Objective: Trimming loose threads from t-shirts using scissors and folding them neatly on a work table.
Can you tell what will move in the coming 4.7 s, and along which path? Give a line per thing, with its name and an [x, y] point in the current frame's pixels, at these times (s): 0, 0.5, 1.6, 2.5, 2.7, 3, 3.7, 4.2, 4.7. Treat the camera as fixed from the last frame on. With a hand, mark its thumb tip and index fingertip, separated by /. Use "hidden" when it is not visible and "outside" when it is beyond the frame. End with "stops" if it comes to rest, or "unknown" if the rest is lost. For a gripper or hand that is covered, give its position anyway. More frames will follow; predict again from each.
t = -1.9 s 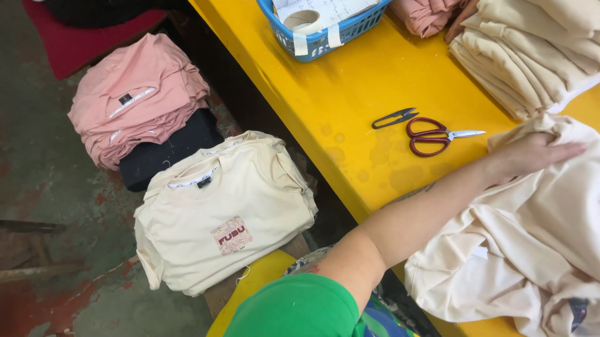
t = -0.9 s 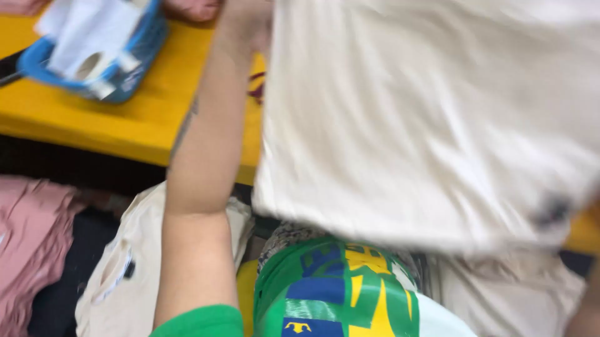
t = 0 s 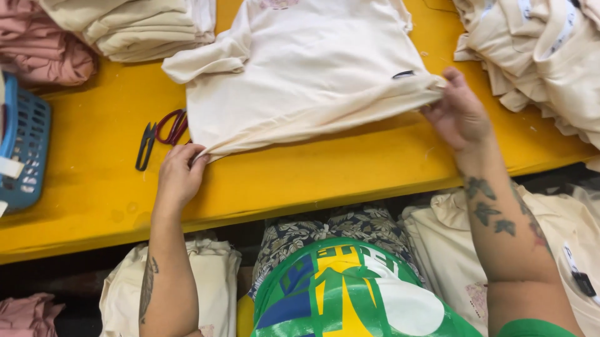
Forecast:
cream FUBU t-shirt: [305, 75] [309, 67] [300, 74] [343, 150] [339, 128] [341, 132] [355, 113] [293, 62] [295, 120]
black thread snips: [145, 146] [145, 146] [145, 146] [145, 146] [148, 146] [83, 162] stops
red-handled scissors: [173, 126] [173, 126] [173, 126] [173, 126] [186, 116] [99, 132] stops
left hand: [206, 157]/[206, 151] [173, 149]/[164, 141] [167, 144]/[166, 128] [194, 164]/[195, 154] [209, 137]/[201, 123] [187, 137]/[181, 148] [97, 57]/[115, 41] [105, 100]/[108, 102] [309, 134]/[309, 122]
right hand: [440, 87]/[446, 72] [457, 77]/[467, 70] [407, 110]/[418, 71] [472, 123]/[475, 109] [425, 114]/[449, 104] [431, 104]/[447, 109] unknown

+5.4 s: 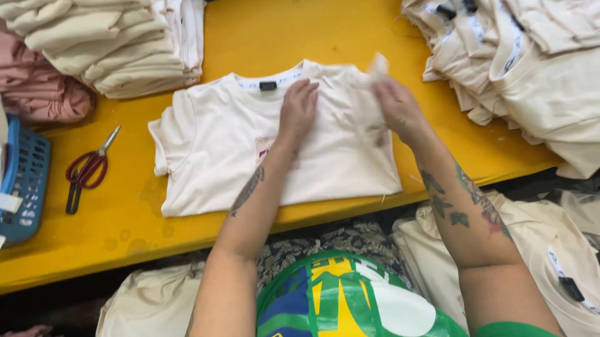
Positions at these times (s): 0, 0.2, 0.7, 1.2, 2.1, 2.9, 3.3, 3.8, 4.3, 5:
cream FUBU t-shirt: [277, 140] [280, 136] [277, 131] [276, 131] [285, 128] [286, 127] [283, 127] stops
black thread snips: [74, 194] [74, 194] [74, 194] [74, 194] hidden [88, 198] [144, 190] [232, 177] stops
red-handled scissors: [93, 162] [93, 162] [93, 162] [93, 162] [87, 156] [106, 154] stops
left hand: [312, 87]/[313, 80] [235, 97]/[257, 97] [244, 168]/[247, 163] [208, 168]/[211, 159] [96, 167]/[89, 163] [91, 214]/[76, 209] [169, 193]/[181, 177] [230, 183]/[232, 169] stops
right hand: [373, 86]/[368, 84] [323, 94]/[310, 85] [284, 125]/[273, 111] [269, 166]/[266, 153] [247, 170]/[251, 169] [249, 164]/[248, 164] [245, 171]/[247, 166] [248, 162]/[246, 164] stops

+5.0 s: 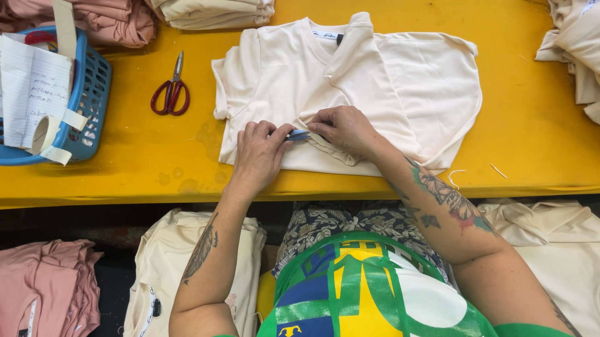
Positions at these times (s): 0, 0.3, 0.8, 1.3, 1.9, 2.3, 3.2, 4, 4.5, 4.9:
cream FUBU t-shirt: [347, 94] [346, 94] [347, 94] [347, 93] [347, 94] [347, 96] [373, 100] stops
black thread snips: [295, 136] [301, 138] [305, 138] [302, 137] [295, 132] [263, 117] [274, 111] [255, 113] [255, 128] [304, 146]
left hand: [290, 141]/[294, 129] [296, 143]/[299, 132] [298, 142]/[304, 132] [293, 140]/[302, 127] [289, 136]/[297, 125] [261, 124]/[262, 111] [298, 110]/[306, 101] [278, 106]/[276, 104] [275, 122]/[273, 120] [314, 133]/[309, 122]
right hand: [313, 128]/[310, 129] [313, 127]/[310, 128] [313, 128]/[310, 129] [312, 128]/[310, 129] [314, 127]/[311, 130] [305, 151]/[311, 134] [327, 109]/[318, 106] [356, 88]/[335, 99] [332, 109]/[338, 102] [329, 113]/[337, 100]

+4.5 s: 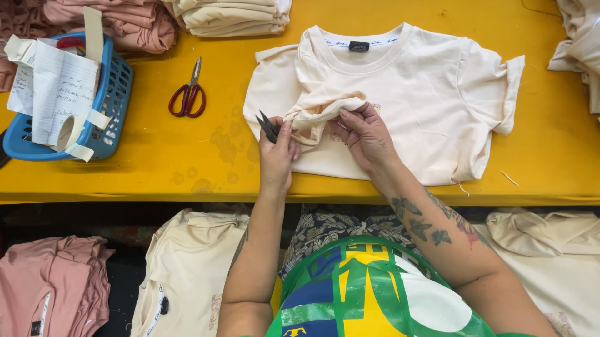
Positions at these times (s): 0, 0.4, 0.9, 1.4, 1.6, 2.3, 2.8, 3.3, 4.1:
cream FUBU t-shirt: [382, 105] [383, 106] [380, 106] [380, 105] [380, 104] [380, 104] [380, 103] [375, 105] [364, 109]
black thread snips: [268, 127] [314, 144] [306, 129] [300, 131] [303, 129] [311, 135] [277, 116] [277, 50] [268, 45]
left hand: [287, 123]/[284, 121] [324, 134]/[319, 123] [312, 135]/[310, 112] [311, 134]/[318, 113] [307, 135]/[314, 114] [327, 126]/[319, 111] [308, 121]/[293, 97] [294, 45]/[293, 43] [287, 47]/[285, 46]
right hand: [341, 112]/[348, 105] [339, 115]/[347, 104] [338, 116]/[345, 105] [335, 119]/[340, 103] [336, 119]/[341, 102] [332, 123]/[328, 114] [311, 141]/[309, 127] [402, 21]/[425, 13] [439, 12]/[428, 13]

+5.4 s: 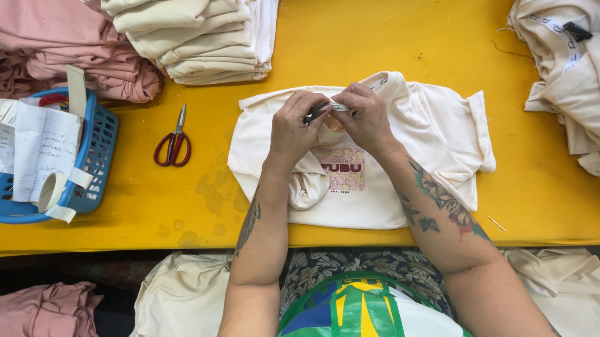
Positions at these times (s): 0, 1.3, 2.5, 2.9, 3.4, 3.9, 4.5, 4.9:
black thread snips: [315, 113] [333, 112] [335, 109] [334, 111] [339, 121] [280, 100] [318, 115] [318, 115]
left hand: [331, 107]/[329, 101] [330, 117]/[325, 107] [329, 113]/[325, 104] [331, 116]/[329, 107] [342, 114]/[340, 108] [301, 98]/[298, 94] [336, 110]/[327, 84] [335, 109]/[333, 103]
right hand: [327, 107]/[327, 102] [329, 116]/[328, 110] [331, 116]/[330, 108] [332, 115]/[330, 109] [328, 117]/[330, 112] [364, 99]/[364, 89] [363, 102]/[361, 112] [360, 97]/[355, 100]

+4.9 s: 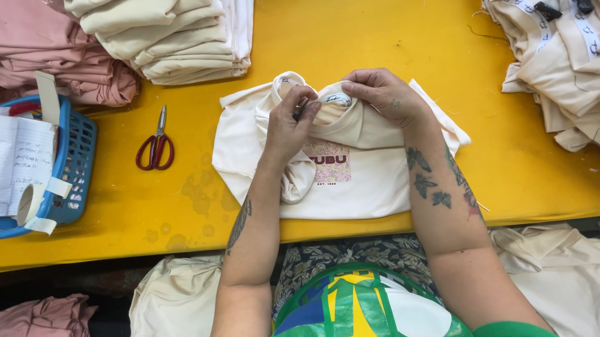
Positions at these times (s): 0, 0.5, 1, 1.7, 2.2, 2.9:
black thread snips: [300, 110] [313, 117] [318, 121] [321, 109] [321, 109] [293, 95]
left hand: [317, 103]/[314, 97] [327, 113]/[324, 100] [322, 115]/[321, 113] [321, 116]/[317, 105] [321, 115]/[319, 104] [299, 100]/[298, 90]
right hand: [340, 90]/[336, 93] [336, 93]/[334, 54] [326, 99]/[327, 57] [330, 95]/[333, 56] [330, 95]/[333, 56] [354, 63]/[366, 37]

